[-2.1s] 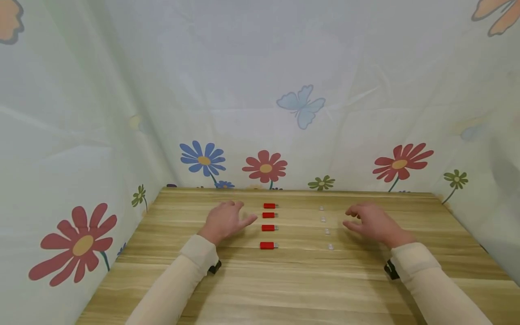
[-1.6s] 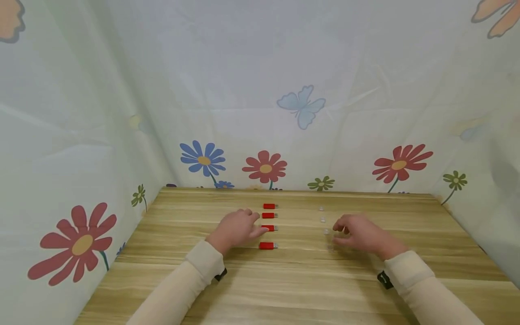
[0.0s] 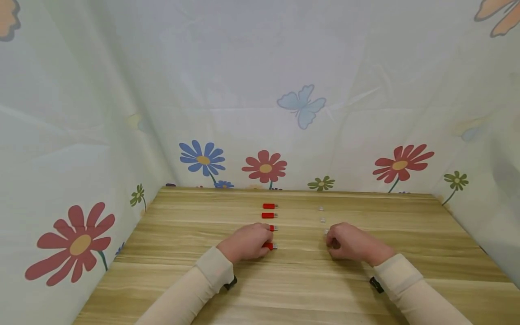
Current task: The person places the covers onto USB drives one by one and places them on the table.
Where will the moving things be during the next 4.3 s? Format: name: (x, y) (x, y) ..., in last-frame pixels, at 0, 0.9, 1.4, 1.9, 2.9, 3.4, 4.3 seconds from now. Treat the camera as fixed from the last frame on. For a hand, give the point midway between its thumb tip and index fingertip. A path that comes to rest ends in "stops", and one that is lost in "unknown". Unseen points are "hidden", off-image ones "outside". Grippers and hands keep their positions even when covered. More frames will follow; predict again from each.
clear plastic USB cap: hidden hidden hidden hidden (319, 243) (313, 243) (302, 244)
right hand: (331, 247) (332, 246) (332, 245) (330, 243) (320, 244) (314, 243) (302, 244)

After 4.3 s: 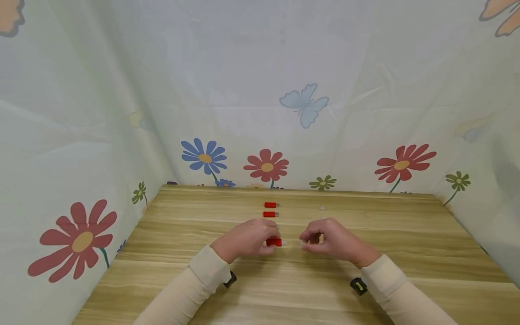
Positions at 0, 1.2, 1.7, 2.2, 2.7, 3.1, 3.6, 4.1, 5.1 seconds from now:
clear plastic USB cap: (303, 243) (292, 243) (291, 243) (290, 244) (289, 243) (289, 242) (288, 241) (288, 235) hidden
right hand: (304, 243) (295, 245) (295, 244) (292, 245) (291, 245) (290, 244) (288, 242) (286, 237) (284, 241)

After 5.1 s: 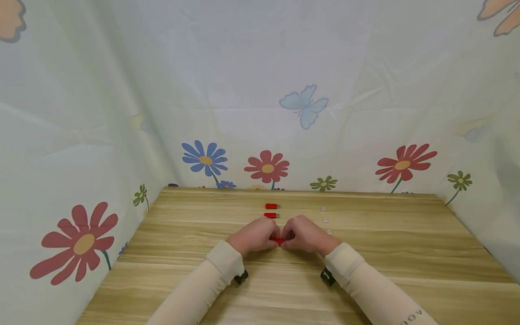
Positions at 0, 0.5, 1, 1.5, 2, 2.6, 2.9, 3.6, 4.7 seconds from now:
left hand: (282, 242) (282, 242) (283, 243) (281, 234) (276, 228) stops
right hand: (285, 242) (285, 242) (286, 242) (299, 226) (322, 223) (334, 229) (332, 230) (332, 231) (328, 229)

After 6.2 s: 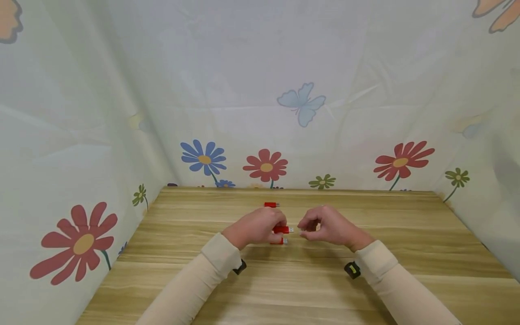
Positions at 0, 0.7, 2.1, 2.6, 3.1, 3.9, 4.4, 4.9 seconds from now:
clear plastic USB cap: (301, 231) (298, 231) (295, 233) (293, 233) (290, 230) (287, 223) hidden hidden
right hand: (302, 231) (300, 232) (296, 233) (293, 234) (291, 231) (286, 224) (284, 226) (284, 229)

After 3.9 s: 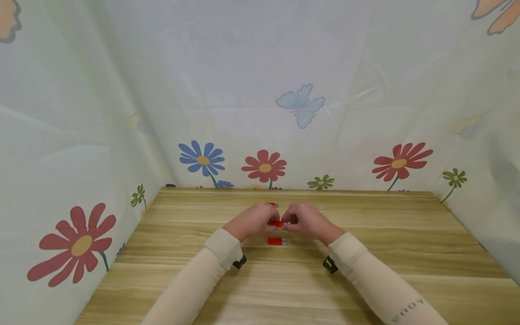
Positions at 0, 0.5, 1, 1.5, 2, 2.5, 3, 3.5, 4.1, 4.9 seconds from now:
left hand: (281, 226) (280, 228) (279, 230) (279, 231) (278, 230) (277, 229) (276, 215) (273, 214) (275, 214) (271, 217)
right hand: (285, 225) (283, 227) (282, 230) (283, 230) (283, 230) (288, 225) (313, 213) (323, 215) (326, 217) (326, 221)

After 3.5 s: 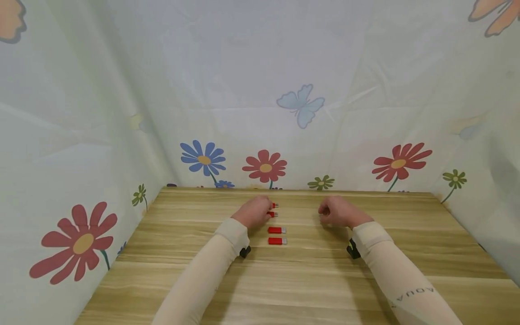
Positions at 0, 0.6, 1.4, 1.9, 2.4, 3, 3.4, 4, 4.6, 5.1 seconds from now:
red USB drive: (271, 214) (271, 215) (269, 216) (268, 214) (268, 214) (272, 218) (274, 223) (276, 229) (279, 232) (281, 233)
clear plastic USB cap: hidden hidden hidden hidden (320, 219) (314, 221) (310, 223) (304, 229) (298, 233) (297, 233)
left hand: (274, 214) (275, 214) (271, 217) (271, 217) (272, 217) (279, 220) (280, 224) (284, 229) (287, 233) (287, 234)
right hand: (324, 215) (326, 217) (326, 221) (326, 221) (324, 218) (316, 221) (312, 223) (306, 228) (299, 232) (299, 233)

